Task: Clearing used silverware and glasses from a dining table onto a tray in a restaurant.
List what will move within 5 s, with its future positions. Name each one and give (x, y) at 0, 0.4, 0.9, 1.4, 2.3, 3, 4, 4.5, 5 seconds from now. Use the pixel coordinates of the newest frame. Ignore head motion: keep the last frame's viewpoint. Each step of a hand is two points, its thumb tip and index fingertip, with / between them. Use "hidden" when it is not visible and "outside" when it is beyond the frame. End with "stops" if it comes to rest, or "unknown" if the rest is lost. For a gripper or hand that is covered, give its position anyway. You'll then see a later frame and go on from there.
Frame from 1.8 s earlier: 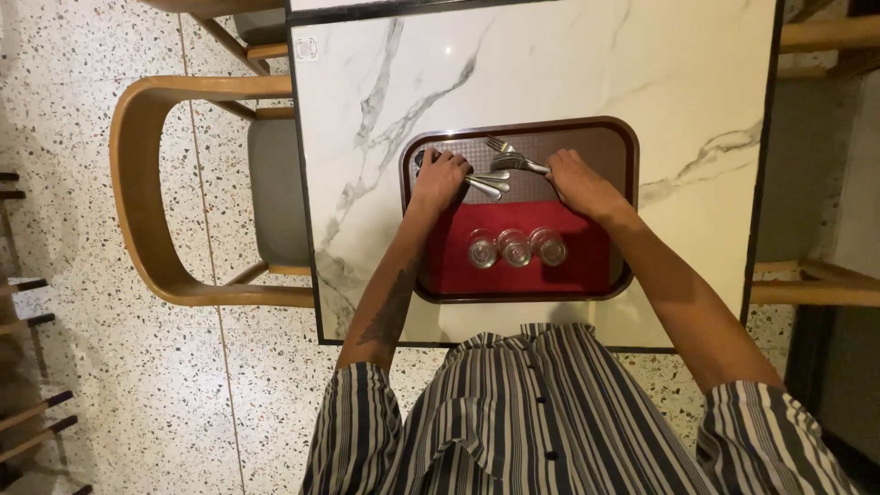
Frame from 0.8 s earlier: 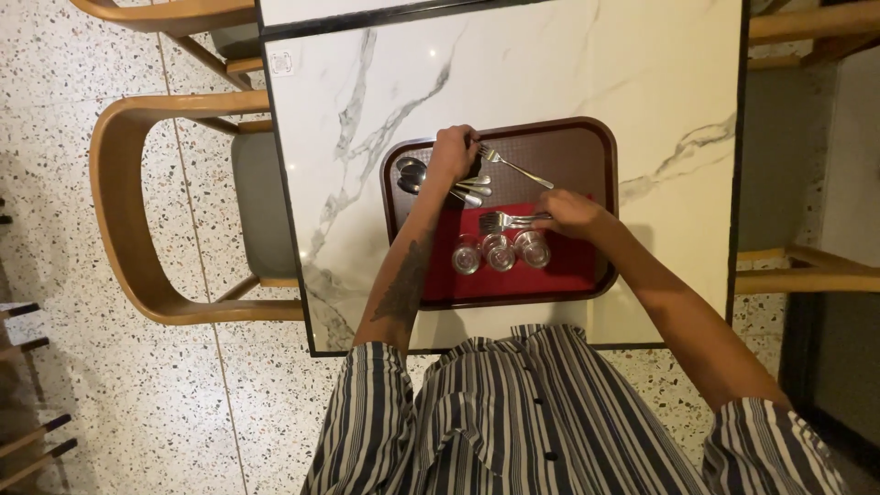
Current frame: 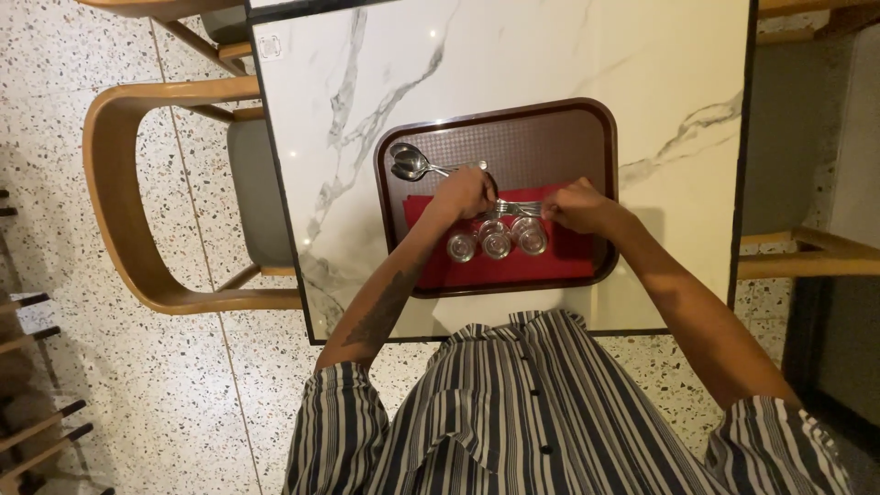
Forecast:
bunch of metal spoons: (437, 169) (437, 169) (444, 167) (432, 157) (524, 271) (521, 258) stops
left hand: (493, 205)/(493, 202) (464, 180)/(463, 167) (437, 167)/(443, 160) (417, 165)/(424, 158) (514, 272)/(516, 265) (511, 265)/(518, 259) (425, 213)/(420, 188) (419, 210)/(412, 206) (415, 200)/(411, 197)
right hand: (545, 218)/(548, 219) (538, 221)/(550, 220) (548, 218)/(559, 216) (583, 184)/(584, 180) (553, 262)/(551, 255) (540, 277)/(558, 249) (578, 198)/(581, 175) (579, 191)/(584, 188) (577, 186)/(579, 180)

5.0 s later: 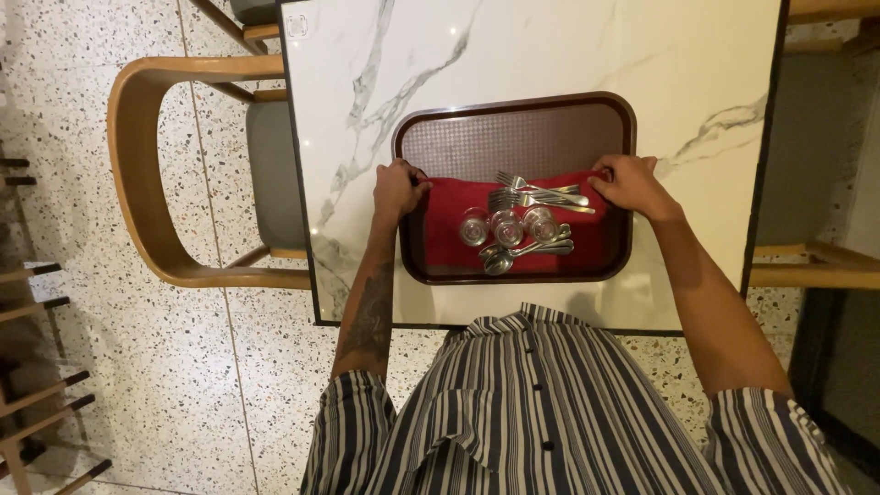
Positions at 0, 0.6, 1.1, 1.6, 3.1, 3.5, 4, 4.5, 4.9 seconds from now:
brown plastic tray: (516, 188) (516, 188) (516, 188) (516, 188) (517, 186) (515, 188) (490, 218) (444, 273) (383, 346)
red cloth napkin: (516, 226) (516, 221) (512, 207) (511, 193) (512, 183) (509, 185) (485, 210) (437, 261) (377, 333)
bunch of metal forks: (540, 198) (541, 193) (538, 182) (537, 170) (537, 156) (535, 158) (506, 179) (442, 234) (357, 318)
bunch of metal spoons: (527, 250) (527, 247) (524, 235) (522, 225) (522, 214) (521, 217) (504, 247) (463, 297) (406, 365)
small clear glass: (473, 228) (473, 225) (471, 213) (468, 200) (468, 188) (464, 193) (432, 232) (379, 308) (323, 398)
small clear glass: (507, 228) (508, 227) (505, 214) (502, 202) (503, 189) (501, 194) (472, 229) (417, 297) (351, 382)
small clear glass: (542, 224) (541, 221) (538, 208) (535, 195) (536, 182) (536, 185) (510, 216) (448, 279) (366, 365)
left hand: (428, 185)/(424, 182) (428, 183)/(424, 178) (427, 172)/(422, 169) (424, 158)/(417, 156) (402, 189)/(398, 197) (396, 193)/(395, 202) (361, 242)/(363, 251) (324, 330)/(329, 335) (297, 426)/(305, 429)
right hand: (592, 180)/(595, 174) (594, 176)/(597, 169) (589, 160)/(595, 153) (592, 148)/(598, 145) (624, 167)/(639, 155) (629, 168)/(644, 157) (623, 173)/(633, 165) (559, 187)/(570, 178) (452, 239)/(465, 222)

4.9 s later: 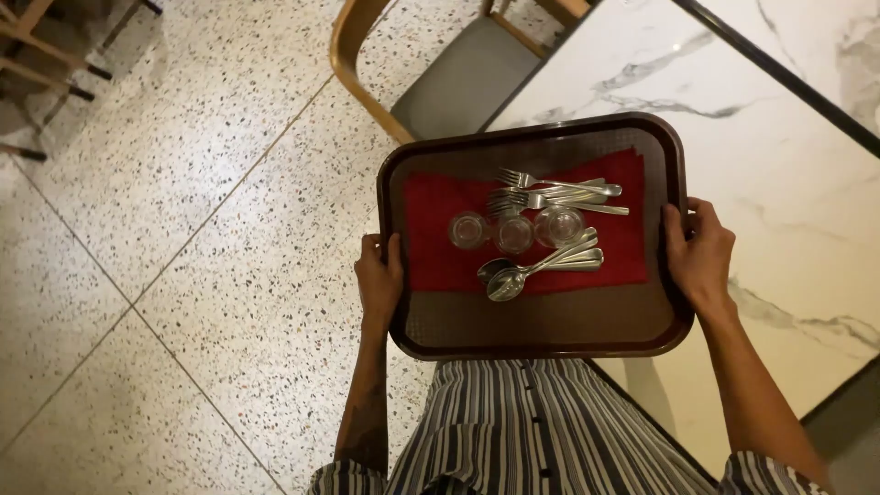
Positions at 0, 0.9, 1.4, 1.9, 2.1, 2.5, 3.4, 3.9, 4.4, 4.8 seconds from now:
brown plastic tray: (533, 238) (234, 298) (104, 287) outside outside outside outside outside outside outside
red cloth napkin: (527, 228) (201, 300) (65, 293) outside outside outside outside outside outside outside
bunch of metal forks: (557, 197) (195, 261) (45, 258) outside outside outside outside outside outside outside
bunch of metal spoons: (539, 267) (231, 318) (94, 299) outside outside outside outside outside outside outside
small clear glass: (469, 230) (168, 326) (43, 330) outside outside outside outside outside outside outside
small clear glass: (514, 234) (198, 305) (62, 299) outside outside outside outside outside outside outside
small clear glass: (560, 227) (217, 274) (67, 263) outside outside outside outside outside outside outside
left hand: (394, 238)/(390, 248) (108, 385)/(121, 396) outside/(10, 408) outside outside outside outside outside outside outside
right hand: (670, 210)/(678, 209) (279, 203)/(296, 192) (115, 180)/(130, 169) outside outside outside outside outside outside outside

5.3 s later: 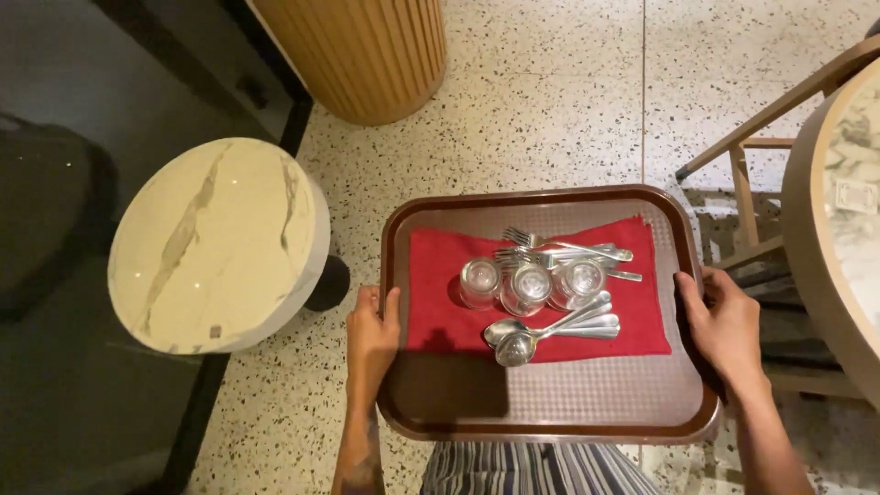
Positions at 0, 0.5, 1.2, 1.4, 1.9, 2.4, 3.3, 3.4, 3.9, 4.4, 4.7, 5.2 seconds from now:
brown plastic tray: (546, 315) (558, 123) outside outside outside outside outside outside outside outside outside outside
red cloth napkin: (535, 293) (550, 106) outside outside outside outside outside outside outside outside outside outside
bunch of metal forks: (567, 256) (580, 79) outside outside outside outside outside outside outside outside outside outside
bunch of metal spoons: (550, 330) (557, 135) outside outside outside outside outside outside outside outside outside outside
small clear glass: (480, 281) (504, 98) outside outside outside outside outside outside outside outside outside outside
small clear glass: (528, 287) (540, 106) outside outside outside outside outside outside outside outside outside outside
small clear glass: (577, 282) (583, 101) outside outside outside outside outside outside outside outside outside outside
left hand: (395, 293)/(390, 304) (435, 95)/(430, 112) outside outside outside outside outside outside outside outside outside outside
right hand: (686, 281)/(689, 284) (673, 102)/(677, 111) outside outside outside outside outside outside outside outside outside outside

